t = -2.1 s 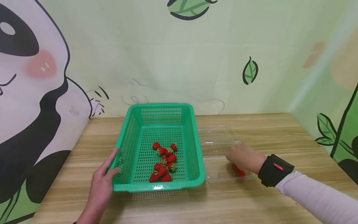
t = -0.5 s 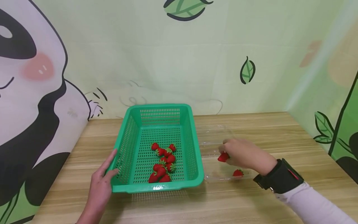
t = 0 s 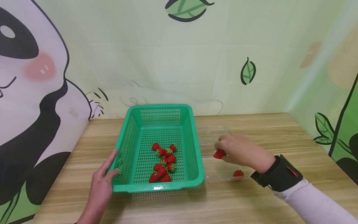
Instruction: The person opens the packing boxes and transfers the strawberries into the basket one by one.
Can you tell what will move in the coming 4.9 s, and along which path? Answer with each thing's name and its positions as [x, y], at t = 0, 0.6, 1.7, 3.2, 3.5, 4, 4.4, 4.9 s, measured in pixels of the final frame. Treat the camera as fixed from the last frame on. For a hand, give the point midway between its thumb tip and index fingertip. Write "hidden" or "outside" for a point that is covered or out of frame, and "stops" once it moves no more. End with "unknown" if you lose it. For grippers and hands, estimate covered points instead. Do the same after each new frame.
red strawberry: [219, 154] [203, 148] hidden [165, 162] stops
right hand: [217, 153] [202, 147] [170, 149] [165, 150] [169, 148] [184, 147] [202, 143] [219, 152]

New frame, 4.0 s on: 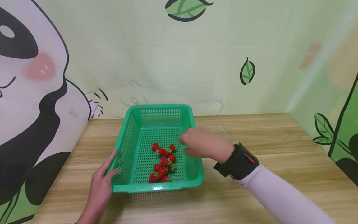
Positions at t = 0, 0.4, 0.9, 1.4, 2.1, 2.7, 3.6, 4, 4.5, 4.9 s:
red strawberry: [238, 174] [238, 174] [238, 174] [238, 174] [235, 174] [231, 170] [218, 156] [212, 153] [205, 151] [197, 149]
right hand: [183, 147] [201, 143] [218, 152] [230, 161] [231, 168] [227, 166] [215, 154] [209, 151] [204, 149] [197, 147]

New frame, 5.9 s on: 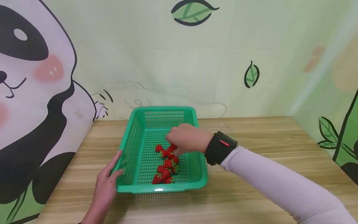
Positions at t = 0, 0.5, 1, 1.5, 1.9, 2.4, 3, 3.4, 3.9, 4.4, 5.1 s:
red strawberry: [172, 148] [162, 151] [158, 159] stops
red strawberry: hidden [238, 152] [238, 152] [238, 152] [238, 152] [238, 152] [238, 152] [238, 154] [235, 151] [232, 148] [217, 141]
right hand: [175, 145] [166, 148] [161, 152] [161, 153] [163, 145] [185, 138] [217, 142] [229, 148] [235, 149] [228, 146] [213, 141]

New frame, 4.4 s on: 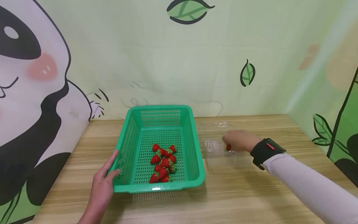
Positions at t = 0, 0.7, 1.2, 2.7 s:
red strawberry: [229, 147] [214, 140] [203, 138] hidden
right hand: [225, 144] [210, 139] [199, 139] [165, 147]

